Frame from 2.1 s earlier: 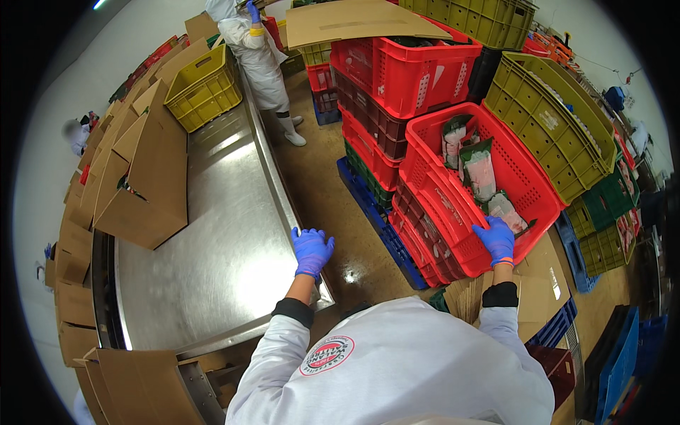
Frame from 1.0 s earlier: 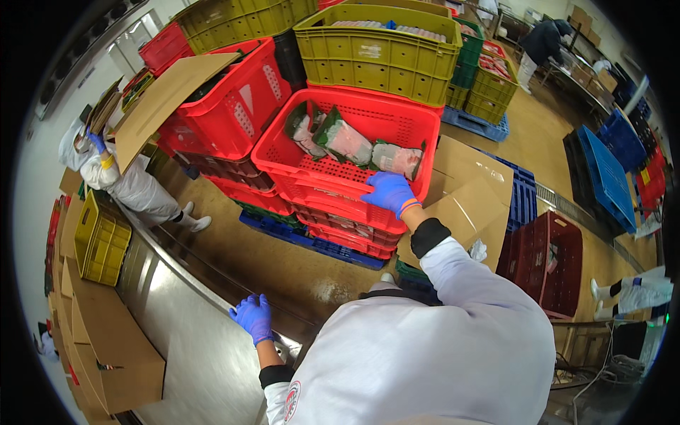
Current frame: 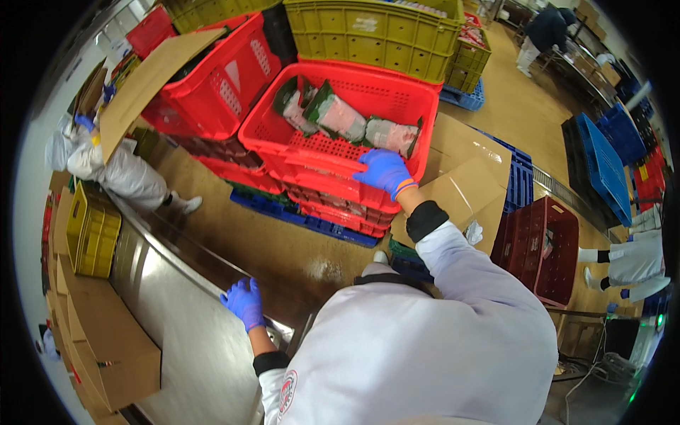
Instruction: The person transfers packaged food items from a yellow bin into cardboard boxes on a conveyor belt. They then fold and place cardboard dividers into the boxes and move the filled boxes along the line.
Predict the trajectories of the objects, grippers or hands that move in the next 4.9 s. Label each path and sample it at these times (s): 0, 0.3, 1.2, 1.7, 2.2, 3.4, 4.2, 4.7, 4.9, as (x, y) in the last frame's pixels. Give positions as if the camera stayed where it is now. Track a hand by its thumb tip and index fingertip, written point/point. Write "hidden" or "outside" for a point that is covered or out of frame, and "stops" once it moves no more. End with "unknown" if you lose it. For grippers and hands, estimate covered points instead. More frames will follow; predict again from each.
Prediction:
single cardboard divider sheet: (459, 198) (459, 198) (459, 198) (459, 198) (459, 198) (462, 201) (441, 215) (403, 231) (334, 230)
left hand: (252, 280)/(244, 281) (252, 280)/(245, 280) (269, 279)/(258, 279) (404, 239)/(401, 234) (419, 220)/(406, 215) (417, 228)/(411, 226) (374, 237)/(374, 234) (331, 236)/(334, 227) (239, 241)/(241, 234)
right hand: (357, 177)/(364, 163) (373, 157)/(374, 143) (463, 223)/(477, 220) (456, 214)/(459, 218) (442, 192)/(443, 194) (485, 210)/(485, 204) (484, 184)/(483, 178) (477, 217)/(490, 215) (467, 242)/(470, 243)

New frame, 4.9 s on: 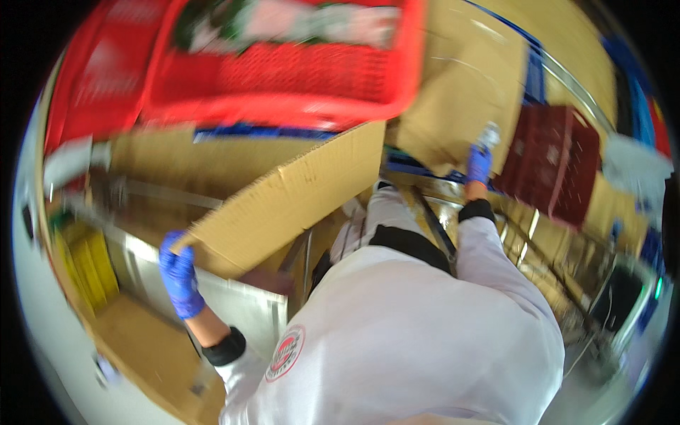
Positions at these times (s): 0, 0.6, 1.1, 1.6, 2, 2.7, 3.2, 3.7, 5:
single cardboard divider sheet: (289, 200) (244, 284) stops
bundle of cardboard dividers: (457, 112) (449, 126) (471, 100) (472, 95) (484, 99) outside (300, 23) (285, 69) (295, 40)
crumpled white paper: (489, 136) (489, 136) (489, 136) (489, 136) (489, 136) (489, 136) (489, 136) (489, 130) (499, 189)
large cardboard box: (467, 58) (467, 58) (467, 58) (467, 58) (467, 58) (467, 58) (467, 58) (467, 58) (468, 86)
left hand: (190, 253)/(190, 239) (196, 306)/(184, 306) (427, 89)/(414, 87) (418, 102)/(416, 115) (471, 135)/(431, 94) outside (197, 7)/outside (108, 26)/(158, 2) (412, 121)/(390, 108)
right hand: (471, 142)/(476, 143) (481, 143)/(487, 149) (478, 141)/(465, 143) (473, 144)/(457, 143) (491, 157)/(473, 147) outside (358, 16)/outside (473, 130)/(495, 118) (497, 166)/(500, 169)

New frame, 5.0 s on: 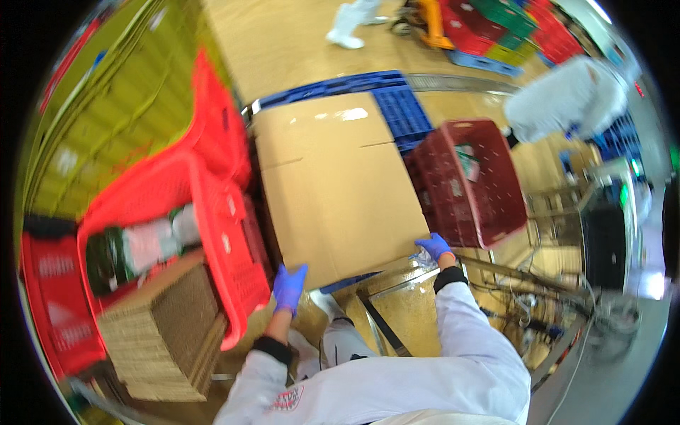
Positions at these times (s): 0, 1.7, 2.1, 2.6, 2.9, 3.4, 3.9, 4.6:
crumpled white paper: (424, 255) (205, 281) (203, 331) (200, 336) stops
right hand: (409, 238)/(415, 234) (213, 248)/(208, 218) (217, 289)/(221, 262) (187, 293)/(208, 255) (196, 285)/(205, 257) (218, 283)/(212, 263) (218, 292)/(208, 272) (218, 294)/(208, 277)

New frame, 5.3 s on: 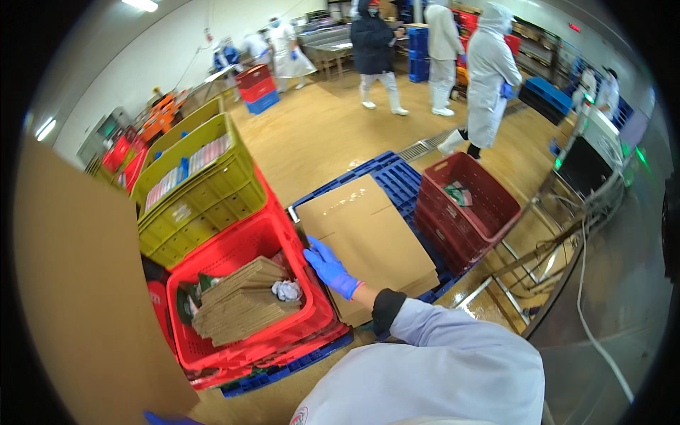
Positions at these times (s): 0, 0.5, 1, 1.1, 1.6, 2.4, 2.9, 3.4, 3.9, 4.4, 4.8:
large cardboard box: (90, 292) (132, 282) (125, 275) (115, 274) (117, 284) (126, 270) (130, 263) (128, 278) (122, 275) (133, 276) (129, 274)
left hand: (143, 413)/(138, 411) (207, 383)/(206, 383) (195, 381)/(194, 380) (200, 382)/(197, 383) (199, 381)/(196, 382) (203, 369)/(190, 374) (202, 369)/(195, 370) (200, 375)/(194, 374) stops
right hand: (300, 257)/(305, 240) (277, 277)/(278, 258) (282, 286)/(282, 262) (285, 284)/(284, 259) (289, 284)/(285, 258) (285, 288)/(280, 271) (285, 288)/(279, 273) (285, 286)/(279, 275) (287, 285)/(280, 275) stops

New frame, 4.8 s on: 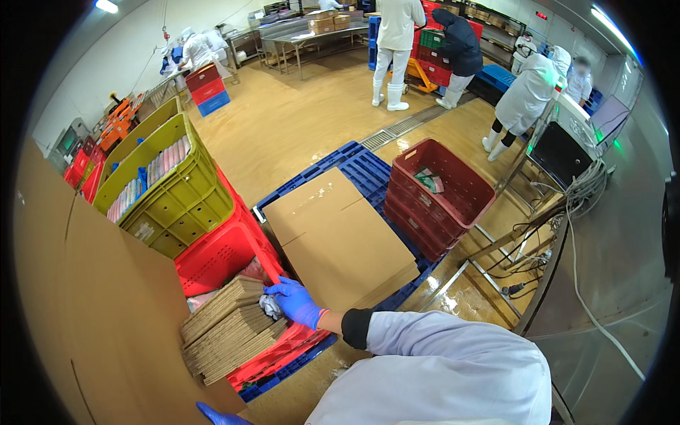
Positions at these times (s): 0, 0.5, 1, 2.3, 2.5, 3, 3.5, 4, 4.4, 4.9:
large cardboard box: (101, 303) (101, 321) hidden hidden hidden hidden hidden hidden hidden hidden
left hand: (196, 404)/(192, 402) (187, 420)/(183, 418) unknown
right hand: (273, 294)/(266, 289) (277, 292)/(269, 288) (236, 251)/(226, 230) outside outside unknown

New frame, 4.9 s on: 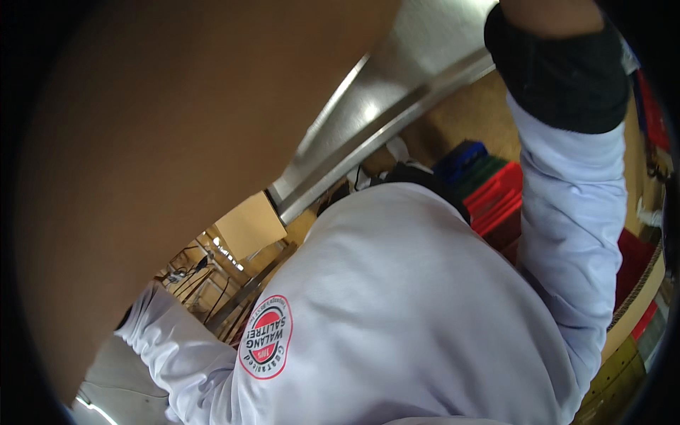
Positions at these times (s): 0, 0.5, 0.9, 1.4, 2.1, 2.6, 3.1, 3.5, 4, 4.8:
large cardboard box: (120, 153) (218, 27) outside (168, 32) (189, 83) (199, 65) hidden (134, 73) (93, 131) (155, 47)

